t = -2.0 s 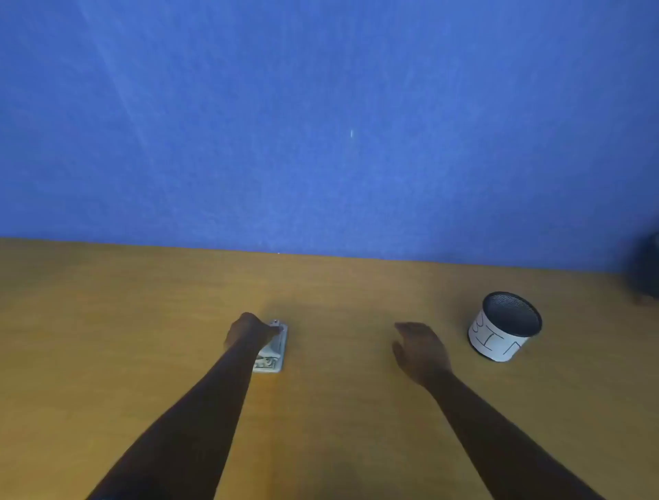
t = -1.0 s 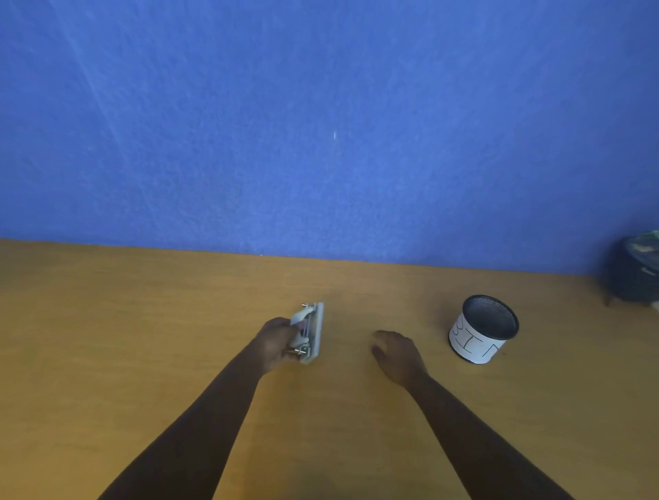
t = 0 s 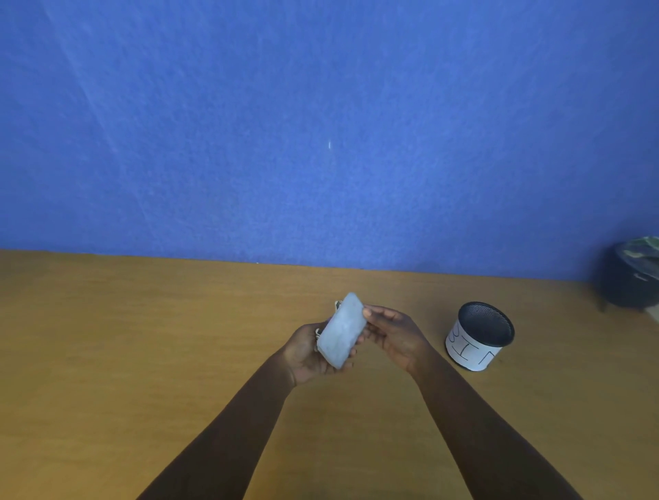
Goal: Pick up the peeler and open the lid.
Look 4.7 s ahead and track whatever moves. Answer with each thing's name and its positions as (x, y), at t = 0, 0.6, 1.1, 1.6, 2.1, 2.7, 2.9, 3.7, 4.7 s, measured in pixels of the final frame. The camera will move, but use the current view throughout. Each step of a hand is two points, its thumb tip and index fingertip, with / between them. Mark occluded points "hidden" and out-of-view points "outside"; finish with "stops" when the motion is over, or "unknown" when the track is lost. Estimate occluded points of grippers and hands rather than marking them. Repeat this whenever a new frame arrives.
grey metal hole punch (peeler): (337, 329) (342, 327) (350, 327) (335, 307) (339, 307) (349, 313) (354, 315) (357, 315) (305, 316)
translucent plastic tray lid: (342, 331) (353, 330) (355, 334) hidden hidden hidden hidden hidden (368, 328)
left hand: (337, 323)/(362, 336) (342, 310)/(330, 313) (353, 310)/(338, 305) (335, 288)/(318, 289) (337, 286)/(324, 290) (350, 294)/(338, 294) (351, 285)/(344, 299) (339, 284)/(354, 295) (289, 291)/(295, 293)
right hand: (361, 312)/(355, 309) (363, 295)/(354, 307) (368, 308)/(359, 315) (357, 314)/(339, 321) (356, 316)/(341, 318) (360, 304)/(348, 311) (365, 308)/(354, 312) (367, 309)/(362, 319) (381, 324)/(377, 332)

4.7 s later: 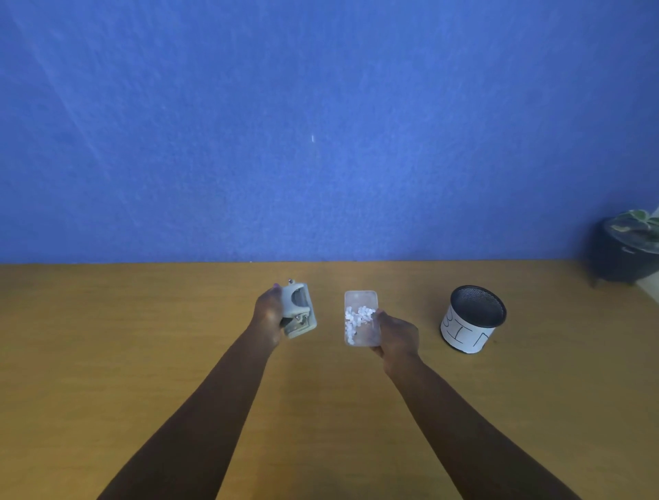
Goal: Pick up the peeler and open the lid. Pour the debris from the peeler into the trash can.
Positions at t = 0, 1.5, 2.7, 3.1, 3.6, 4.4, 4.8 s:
grey metal hole punch (peeler): (298, 309) (283, 358) stops
translucent plastic tray lid: (361, 318) (358, 319) (469, 280) (496, 302) (494, 304) (479, 304) (478, 306)
left hand: (281, 286)/(288, 288) (305, 299)/(313, 306) (432, 298)/(429, 286) (447, 334)/(463, 304) stops
right hand: (374, 313)/(370, 321) (368, 310)/(367, 316) (461, 296)/(476, 284) (496, 319)/(524, 295) (503, 320)/(512, 288) (496, 310)/(479, 279) (504, 315)/(478, 288)

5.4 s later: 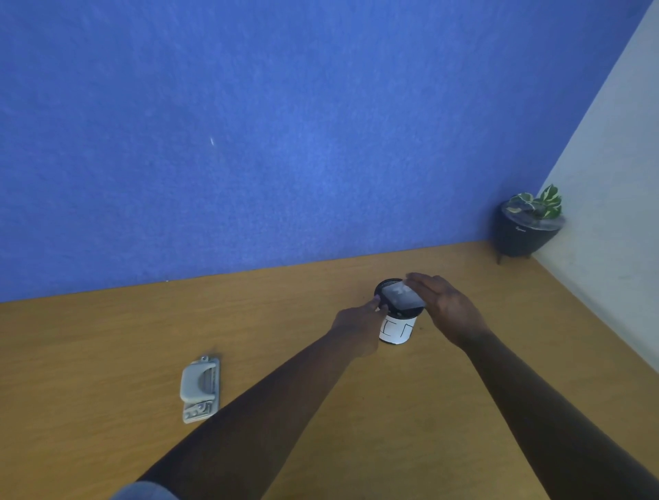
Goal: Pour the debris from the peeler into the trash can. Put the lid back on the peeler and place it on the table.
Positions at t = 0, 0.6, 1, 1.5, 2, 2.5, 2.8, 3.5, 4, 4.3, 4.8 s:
grey metal hole punch (peeler): (200, 389) (200, 389) (200, 389) (200, 389) (200, 388) (234, 351) (263, 345) stops
translucent plastic tray lid: (403, 296) (399, 280) (328, 297) (287, 325) (278, 340) (282, 354) (271, 368) (272, 357) hidden hidden hidden
left hand: (369, 333)/(386, 298) (369, 291)/(372, 294) (315, 289)/(316, 294) (221, 320)/(222, 330) (204, 373)/(195, 388) (234, 334)/(222, 346) (264, 326)/(253, 337) (265, 326)/(251, 341) (271, 326)/(258, 341) (244, 317)/(253, 330) (255, 328)/(260, 325)
right hand: (434, 317)/(411, 286) (399, 304)/(423, 277) (344, 298)/(352, 288) (300, 325)/(299, 328) (292, 342)/(292, 345) (290, 360)/(289, 356) (280, 357)/(273, 356) (288, 342)/(275, 341) (282, 339)/(276, 341) (280, 342)/(274, 343) (275, 341)/(268, 341)

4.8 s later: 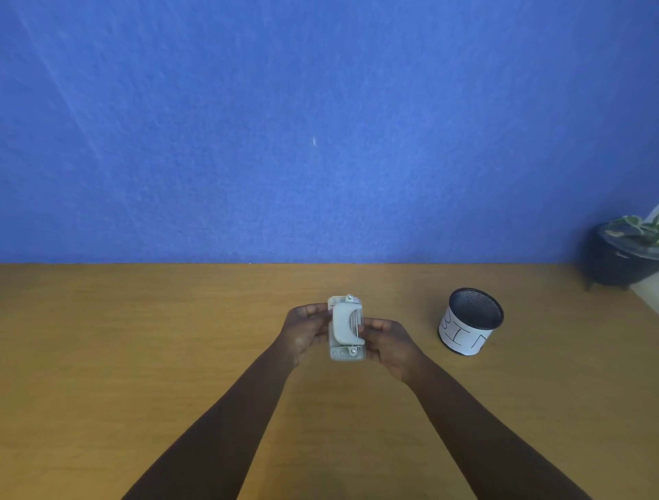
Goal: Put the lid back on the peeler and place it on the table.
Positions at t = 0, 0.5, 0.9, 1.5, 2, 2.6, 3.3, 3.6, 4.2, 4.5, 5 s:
grey metal hole punch (peeler): (347, 328) (347, 326) (343, 314) (336, 312) (336, 313) (336, 315) (336, 315) (335, 313) (345, 326) (348, 325) (350, 335)
left hand: (336, 312)/(341, 310) (338, 311)/(342, 307) (334, 310)/(336, 304) (335, 311)/(337, 296) (314, 288)/(345, 295) (313, 293)/(345, 297) (314, 292)/(345, 297) (337, 301)/(347, 299) (351, 311)/(362, 301) (354, 310)/(366, 300) (360, 317)/(372, 315)
right hand: (353, 328)/(344, 327) (353, 331)/(345, 326) (356, 321)/(346, 326) (361, 309)/(358, 314) (329, 320)/(342, 318) (324, 318)/(338, 318) (324, 319)/(338, 319) (320, 322)/(337, 322) (358, 293)/(352, 298) (359, 289)/(354, 297) (342, 295)/(345, 297)

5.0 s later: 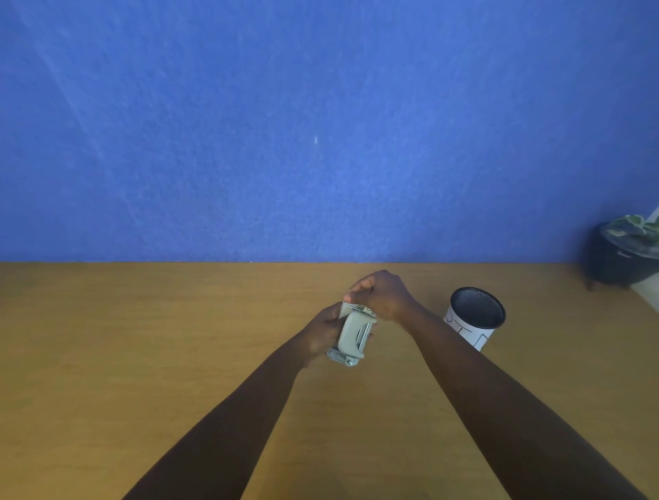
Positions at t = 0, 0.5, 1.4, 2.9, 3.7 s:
grey metal hole punch (peeler): (352, 334) (323, 304) (328, 304) (260, 358) (259, 359)
left hand: (362, 316)/(374, 314) (322, 294)/(326, 288) (330, 297)/(330, 296) (251, 349)/(253, 352) (233, 354)/(242, 356)
right hand: (344, 294)/(346, 296) (351, 321)/(341, 327) (336, 338)/(335, 334) (373, 352)/(367, 344) (368, 352)/(365, 341)

